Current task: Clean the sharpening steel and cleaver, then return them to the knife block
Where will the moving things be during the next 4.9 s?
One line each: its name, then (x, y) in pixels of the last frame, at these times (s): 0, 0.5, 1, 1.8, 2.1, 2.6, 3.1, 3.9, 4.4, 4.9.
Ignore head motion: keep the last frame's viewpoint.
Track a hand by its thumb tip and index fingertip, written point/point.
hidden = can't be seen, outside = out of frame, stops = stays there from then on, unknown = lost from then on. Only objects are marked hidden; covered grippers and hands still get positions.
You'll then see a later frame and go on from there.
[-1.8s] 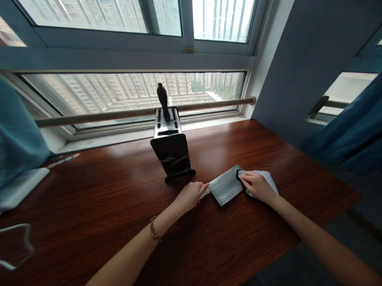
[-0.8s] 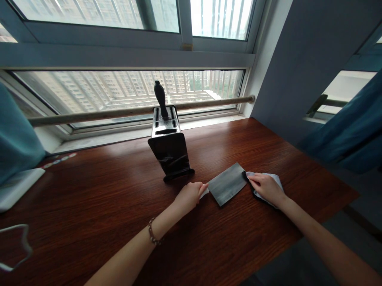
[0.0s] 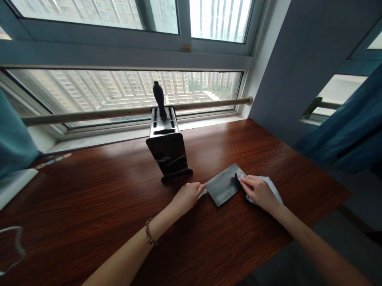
steel cleaver with white handle: (223, 186) (219, 184) (224, 186) (223, 176) (215, 192) (221, 186) (216, 190) (215, 195) (221, 188) (222, 186)
white cloth with dark underside: (263, 188) (245, 192) (268, 189) (233, 187) (235, 183) (252, 174) (239, 179) (230, 181) (242, 173) (250, 172)
right hand: (243, 183)/(238, 181) (227, 193)/(223, 192) (253, 178)/(247, 176) (214, 192)/(211, 193) (219, 181)/(215, 183) (237, 167)/(235, 170) (222, 178)/(221, 181) (214, 183)/(214, 185) (230, 170)/(226, 171) (237, 165)/(233, 165)

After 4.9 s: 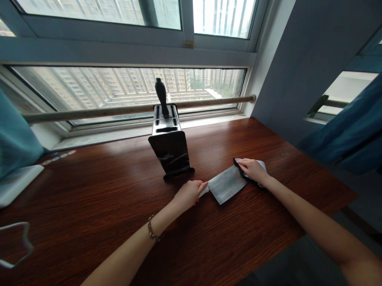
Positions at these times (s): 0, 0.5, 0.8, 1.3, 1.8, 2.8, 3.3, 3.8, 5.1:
steel cleaver with white handle: (224, 185) (225, 185) (219, 197) (219, 194) (221, 189) (224, 186) (225, 186) (220, 192) (224, 186)
white cloth with dark underside: (252, 171) (254, 170) (230, 179) (231, 179) (239, 175) (248, 171) (250, 170) (237, 177) (246, 173)
right hand: (240, 164)/(236, 164) (243, 159)/(239, 157) (211, 182)/(210, 184) (213, 178)/(215, 182) (223, 170)/(223, 174) (236, 163)/(235, 163) (240, 161)/(243, 162) (220, 177)/(220, 175) (233, 166)/(231, 167)

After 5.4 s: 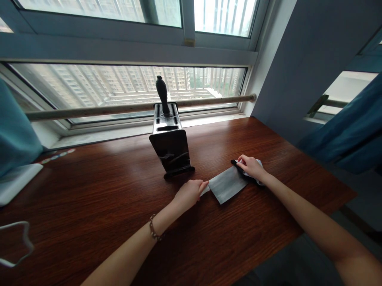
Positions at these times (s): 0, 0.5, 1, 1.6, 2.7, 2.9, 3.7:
steel cleaver with white handle: (225, 184) (226, 184) (218, 187) (225, 184) outside outside (70, 19)
white cloth with dark underside: (249, 170) (257, 168) (243, 184) (256, 180) (267, 177) stops
left hand: (209, 182)/(202, 194) (208, 182)/(202, 194) (208, 182)/(203, 194) (209, 182)/(203, 194) outside/(28, 56) outside outside
right hand: (238, 163)/(239, 163) (246, 160)/(248, 161) (227, 182)/(229, 184) (242, 172)/(244, 174) (260, 163)/(258, 161) stops

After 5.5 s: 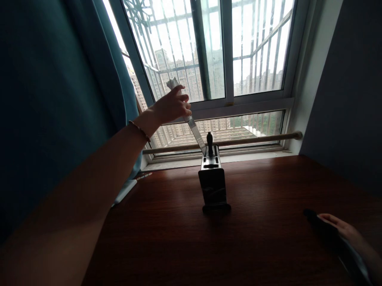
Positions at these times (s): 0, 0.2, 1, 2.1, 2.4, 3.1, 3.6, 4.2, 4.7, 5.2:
steel cleaver with white handle: (194, 130) (196, 129) (199, 129) (203, 143) stops
white cloth with dark underside: (337, 245) (337, 244) (337, 245) (338, 245) (339, 246) (268, 249) (266, 245) (267, 248) (271, 257) (283, 281)
left hand: (186, 109)/(184, 115) (192, 110)/(189, 117) (199, 128)/(218, 127) (202, 141)/(221, 142) (197, 149)/(200, 135) (228, 266)/(236, 253) outside/(254, 281) (251, 278)/(252, 279) outside outside
right hand: (318, 219)/(317, 218) (319, 219)/(318, 217) (320, 220)/(319, 217) (320, 219)/(318, 218) (322, 219)/(320, 217) (251, 237)/(247, 228) outside/(259, 273) (275, 276)/(278, 279) outside (276, 235)/(278, 237)

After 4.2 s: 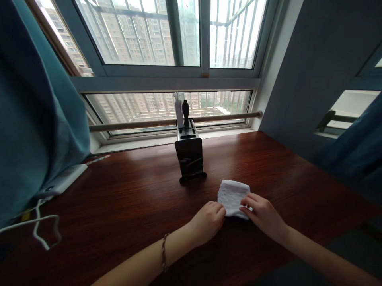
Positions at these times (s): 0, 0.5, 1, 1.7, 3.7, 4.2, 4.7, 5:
steel cleaver with white handle: (179, 111) (179, 111) (179, 111) (179, 111) (253, 108) (276, 106) stops
white cloth with dark underside: (233, 198) (236, 203) (243, 215) (240, 221) (238, 215) (238, 215) (234, 214) (229, 190)
black and steel knife block: (190, 153) (190, 153) (190, 153) (190, 153) (254, 142) (273, 143) stops
left hand: (223, 218)/(223, 220) (228, 226)/(225, 229) (244, 246)/(246, 242) (232, 263)/(238, 246) unknown
right hand: (240, 212)/(241, 213) (253, 233)/(251, 236) (241, 187)/(241, 189) (241, 201)/(233, 185) (266, 153)/(264, 151) unknown

